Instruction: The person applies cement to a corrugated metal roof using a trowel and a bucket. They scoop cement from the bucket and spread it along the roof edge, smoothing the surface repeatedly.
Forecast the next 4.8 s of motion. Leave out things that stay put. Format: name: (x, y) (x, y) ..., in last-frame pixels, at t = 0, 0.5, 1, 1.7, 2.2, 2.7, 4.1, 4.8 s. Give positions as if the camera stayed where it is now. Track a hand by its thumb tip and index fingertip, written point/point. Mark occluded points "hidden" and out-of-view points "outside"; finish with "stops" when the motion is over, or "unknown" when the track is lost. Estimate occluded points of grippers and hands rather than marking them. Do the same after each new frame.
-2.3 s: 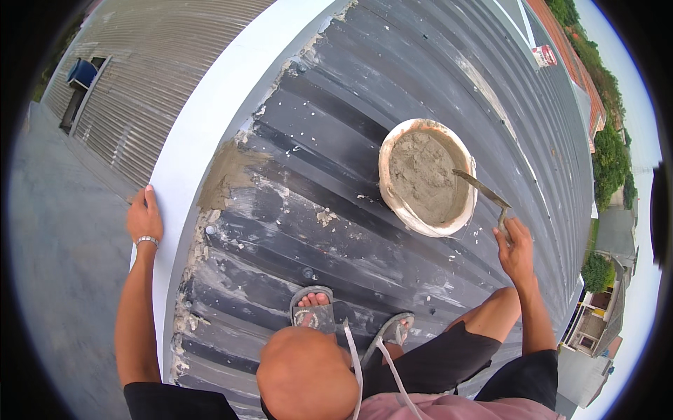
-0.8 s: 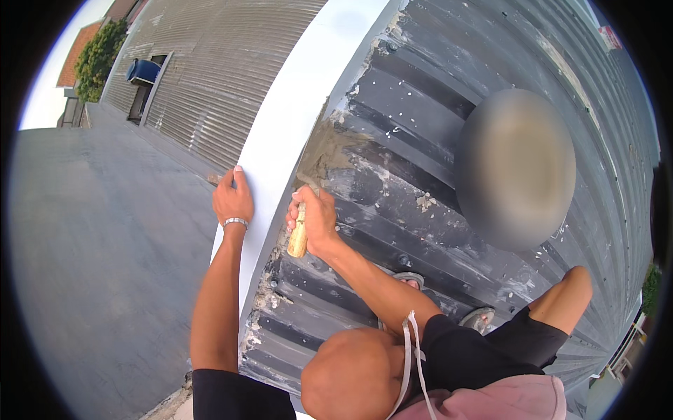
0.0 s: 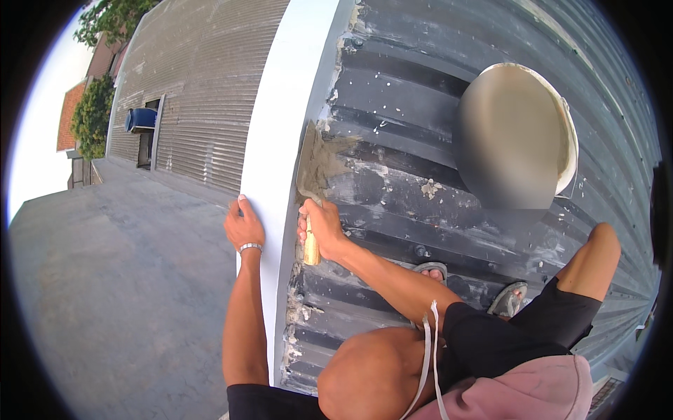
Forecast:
wooden-handled metal trowel: (310, 193) (310, 204) (309, 211) (307, 228) (320, 221) (398, 161) (342, 179) (332, 189)
right hand: (303, 208)/(305, 213) (304, 222)/(306, 227) (300, 232)/(302, 236) (299, 245)/(302, 249) (318, 242)/(322, 249) (425, 203)/(421, 180) (381, 196)/(385, 185) (377, 202)/(381, 196)

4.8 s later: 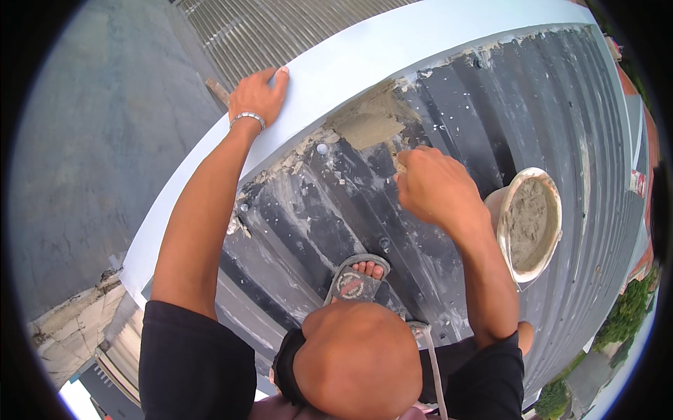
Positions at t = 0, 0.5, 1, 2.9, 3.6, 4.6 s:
wooden-handled metal trowel: (383, 136) (377, 141) (385, 149) (378, 111) (370, 115) (401, 117)
right hand: (413, 179)/(416, 177) (395, 189)/(399, 187) (406, 195)/(410, 193) (423, 140)/(414, 126) (411, 154)/(401, 143) (442, 173)/(443, 146)

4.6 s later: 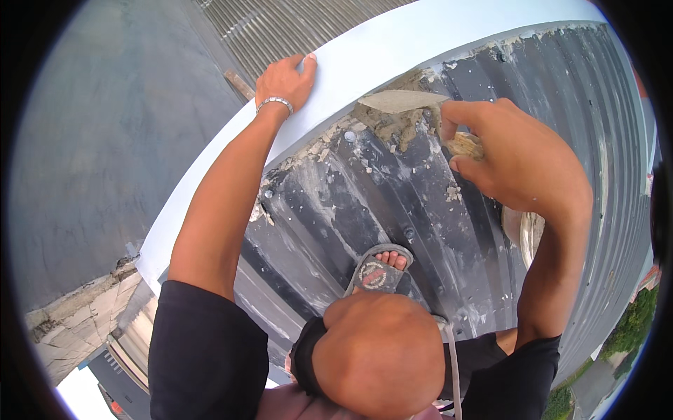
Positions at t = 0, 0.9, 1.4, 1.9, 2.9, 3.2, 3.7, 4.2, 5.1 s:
wooden-handled metal trowel: (426, 106) (418, 165) (335, 144) (324, 126) (326, 135) (333, 132) (331, 132) (355, 149) (437, 153)
left hand: (310, 59)/(301, 66) (304, 62)/(294, 70) (305, 61)/(292, 67) (301, 58)/(288, 68) (301, 59)/(288, 66) (300, 58)/(287, 65) (299, 58)/(286, 69) stops
right hand: (466, 162)/(466, 135) (401, 191)/(392, 193) (324, 160)/(318, 170) (312, 154)/(304, 159) (311, 150)/(306, 157) (318, 146)/(311, 153) (314, 153)/(307, 160) (340, 170)/(331, 177) (439, 189)/(443, 181)

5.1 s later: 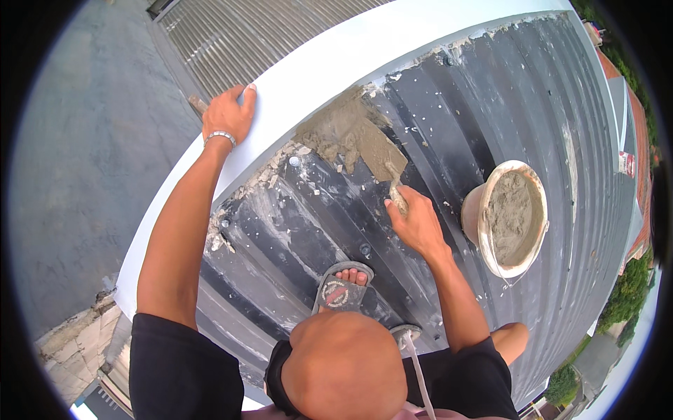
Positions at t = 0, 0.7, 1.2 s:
wooden-handled metal trowel: (389, 166) (375, 143) (363, 159)
right hand: (393, 202)/(397, 193) (377, 179)/(384, 175) (393, 199)/(388, 178)

